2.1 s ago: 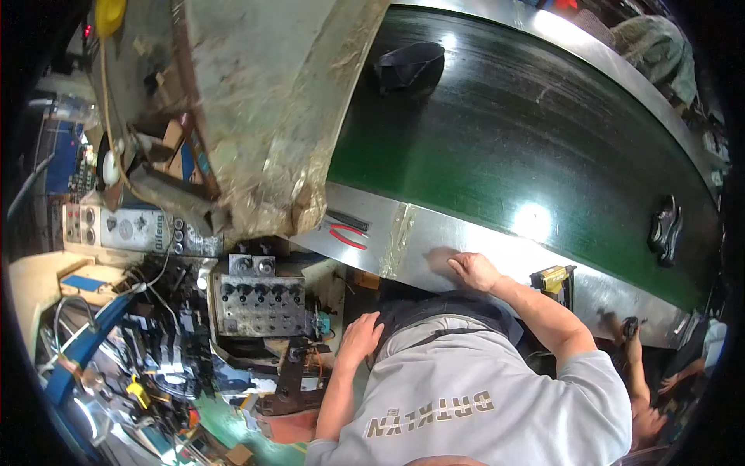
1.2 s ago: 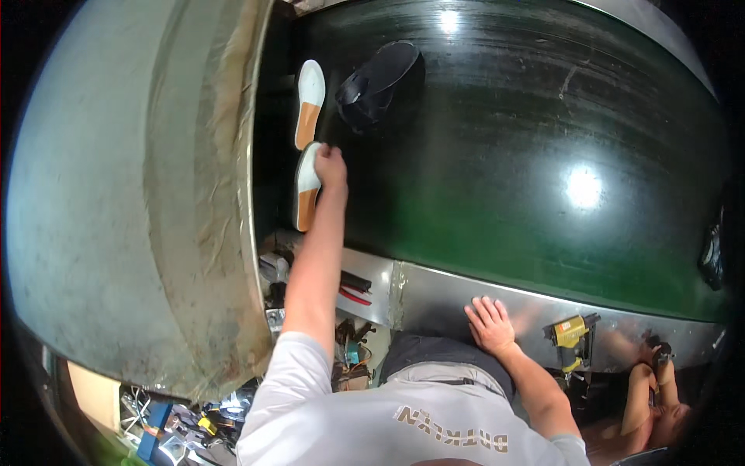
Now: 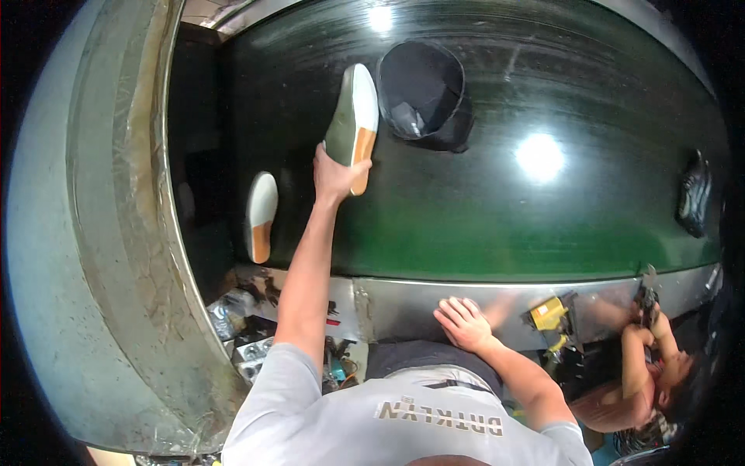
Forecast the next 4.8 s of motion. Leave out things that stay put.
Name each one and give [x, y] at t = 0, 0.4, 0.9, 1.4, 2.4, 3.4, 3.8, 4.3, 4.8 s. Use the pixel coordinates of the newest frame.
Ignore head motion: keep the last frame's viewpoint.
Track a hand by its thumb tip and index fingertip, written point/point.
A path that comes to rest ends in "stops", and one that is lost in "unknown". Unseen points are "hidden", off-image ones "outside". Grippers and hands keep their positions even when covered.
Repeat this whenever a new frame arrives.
green shoe last with white and tan insole: [353, 126] [374, 287] [354, 335] [362, 346] [374, 363] outside outside outside outside
black leather lace-up shoe upper: [424, 93] [424, 93] [483, 116] [386, 296] [393, 291] [373, 378] [314, 418] [287, 430] [259, 416]
left hand: [366, 163]/[331, 143] [382, 308]/[367, 282] [384, 346]/[363, 331] [346, 357]/[373, 343] [384, 361]/[381, 339] [331, 413]/[350, 413] [292, 461]/[296, 451] outside/[277, 462] [260, 455]/[259, 447]
right hand: [447, 326]/[439, 313] [476, 222]/[463, 196] [491, 172]/[494, 168] [412, 336]/[391, 331] [377, 255]/[375, 249] [298, 373]/[310, 372] [240, 442]/[248, 437] [254, 448]/[258, 445] [242, 438]/[244, 439]

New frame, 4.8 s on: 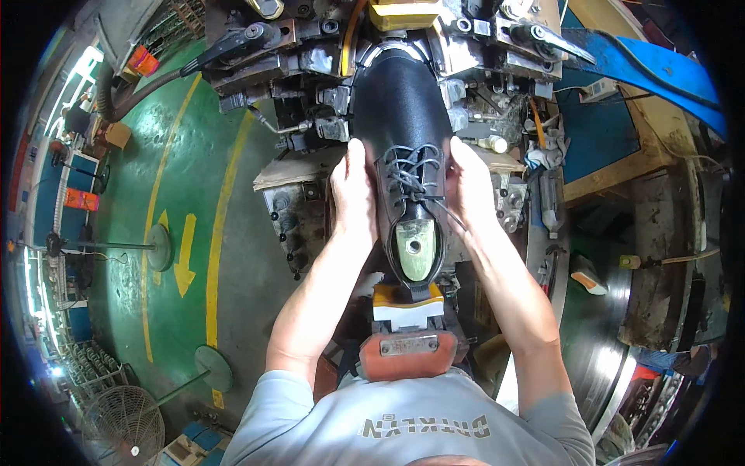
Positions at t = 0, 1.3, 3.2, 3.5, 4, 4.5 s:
left hand: [352, 141]/[380, 151] [353, 149]/[368, 148] [344, 179]/[356, 175] [349, 160]/[376, 161] [329, 197]/[348, 198] [318, 265]/[339, 268]
right hand: [455, 143]/[444, 143] [438, 140]/[427, 144] [449, 178]/[428, 177] [440, 169]/[421, 173] [469, 203]/[458, 198] [480, 290]/[471, 291]

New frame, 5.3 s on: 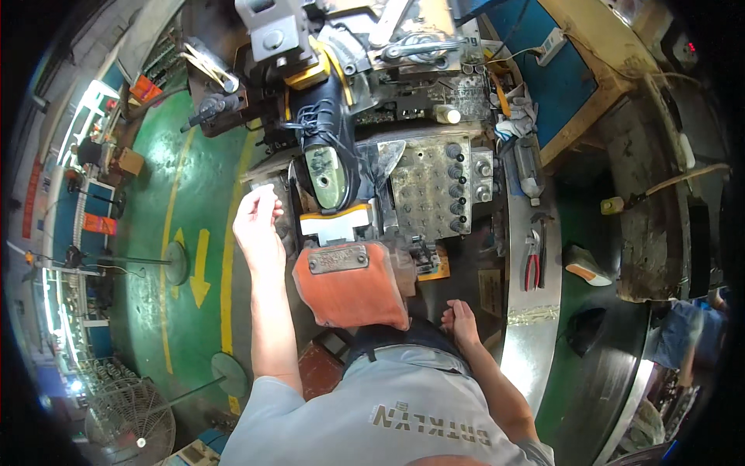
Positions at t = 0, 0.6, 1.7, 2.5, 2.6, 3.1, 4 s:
green shoe last with white and tan insole: [326, 175] [317, 158] [317, 157] [315, 190] [315, 237] [492, 289] [584, 401]
black leather lace-up shoe upper: [322, 126] [328, 125] [327, 125] [327, 144] [337, 178] [474, 283] [572, 407]
left hand: [268, 193]/[269, 186] [339, 151]/[285, 126] [351, 159]/[293, 124] [322, 154]/[314, 143] [308, 194]/[327, 171] [458, 332]/[477, 284] [542, 349]/[538, 350]
right hand: [456, 302]/[448, 305] [475, 317]/[466, 319] [462, 318]/[459, 320] [462, 319]/[459, 320] [462, 322]/[459, 322] [503, 340]/[508, 316] [579, 414]/[575, 401]

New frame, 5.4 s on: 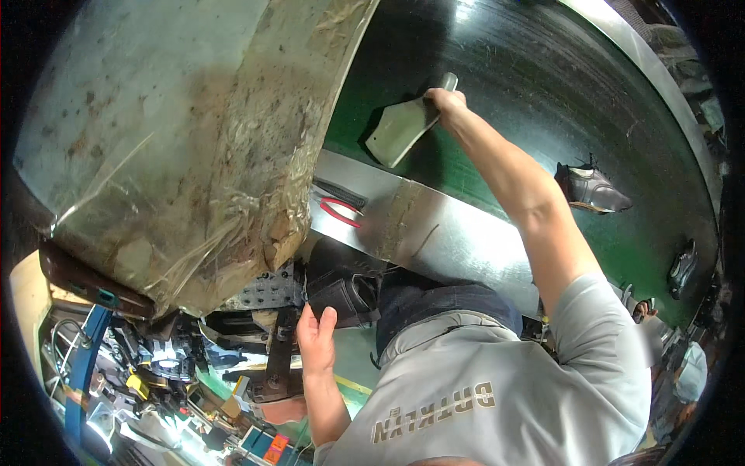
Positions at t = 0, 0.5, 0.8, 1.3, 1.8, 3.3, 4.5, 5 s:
green shoe last with white and tan insole: [407, 123] [516, 170] [474, 222] [391, 310] [416, 328] [233, 434] [211, 400] [212, 399]
black leather lace-up shoe upper: [341, 283] [410, 217] [444, 224] [441, 227] [441, 237] [217, 375] [191, 359] [189, 360]
left hand: [332, 308]/[329, 288] [332, 281]/[346, 282] [372, 275]/[385, 271] [371, 277]/[390, 259] [378, 301]/[398, 291] [208, 405]/[209, 397] [189, 379]/[190, 369] [196, 376]/[195, 367]
right hand: [425, 91]/[431, 94] [519, 149]/[523, 132] [539, 182]/[520, 174] [539, 196]/[509, 186] [488, 182]/[473, 176] [187, 375]/[193, 376] [179, 347]/[182, 349] [183, 346]/[186, 349]

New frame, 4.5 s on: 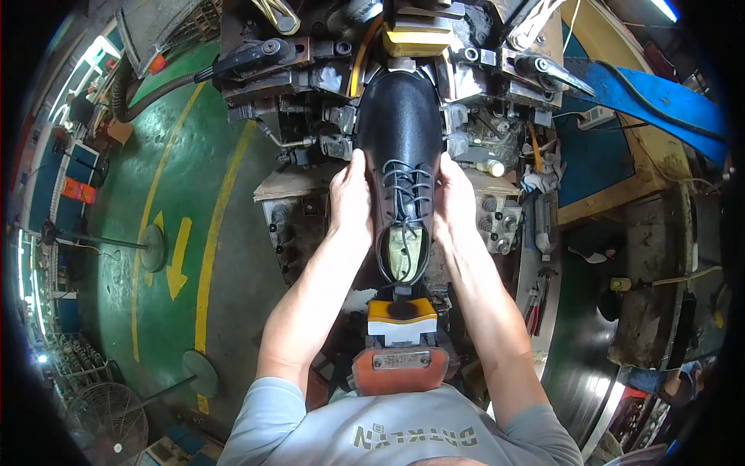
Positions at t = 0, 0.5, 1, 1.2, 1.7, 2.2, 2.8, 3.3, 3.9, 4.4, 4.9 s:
green shoe last with white and tan insole: [404, 252] [402, 253] [399, 254] [400, 252] [403, 255] [405, 254] [406, 250] [406, 250] [406, 250] [392, 217] [395, 224]
black leather lace-up shoe upper: [402, 163] [400, 160] [401, 164] [401, 160] [401, 165] [402, 175] [405, 177] [405, 177] [405, 177] [407, 170] [410, 179]
left hand: [357, 147]/[381, 155] [357, 161]/[373, 160] [361, 194]/[389, 195] [359, 197]/[391, 196] [356, 205]/[380, 204] [358, 199]/[386, 200] [358, 289]/[363, 303] [343, 265]/[357, 275] [341, 241]/[334, 215] [418, 211]/[345, 161] [427, 223]/[355, 168]
right hand: [445, 154]/[429, 153] [445, 164]/[436, 167] [439, 170]/[409, 172] [447, 165]/[410, 170] [441, 199]/[413, 194] [439, 193]/[414, 191] [489, 293]/[476, 301] [445, 325]/[435, 329] [454, 356]/[448, 360] [465, 369]/[465, 369] [462, 371]/[462, 369]

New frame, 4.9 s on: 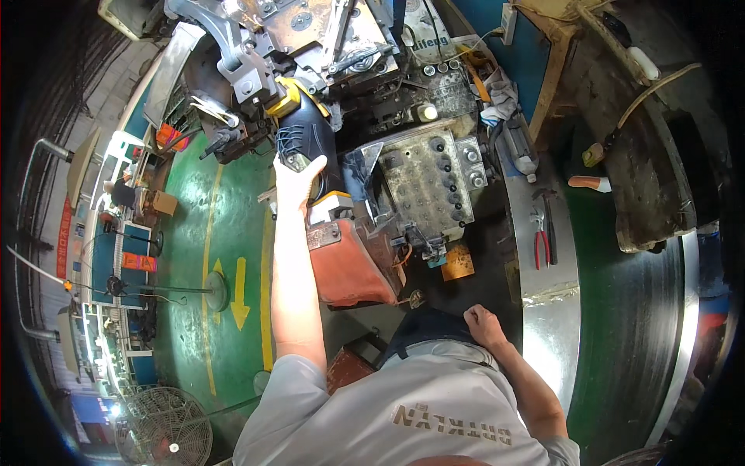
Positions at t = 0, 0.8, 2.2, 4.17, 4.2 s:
green shoe last with white and tan insole: [297, 164] [296, 164] [460, 247] hidden hidden
black leather lace-up shoe upper: [306, 137] [306, 136] [451, 244] [639, 363] [639, 363]
left hand: [328, 160]/[284, 147] [324, 159]/[281, 151] [410, 280]/[446, 254] [486, 338]/[494, 322] [486, 335]/[494, 319]
right hand: [467, 314]/[471, 314] [464, 311]/[468, 311] [478, 308]/[491, 265] [482, 325]/[483, 320] [481, 325]/[483, 321]

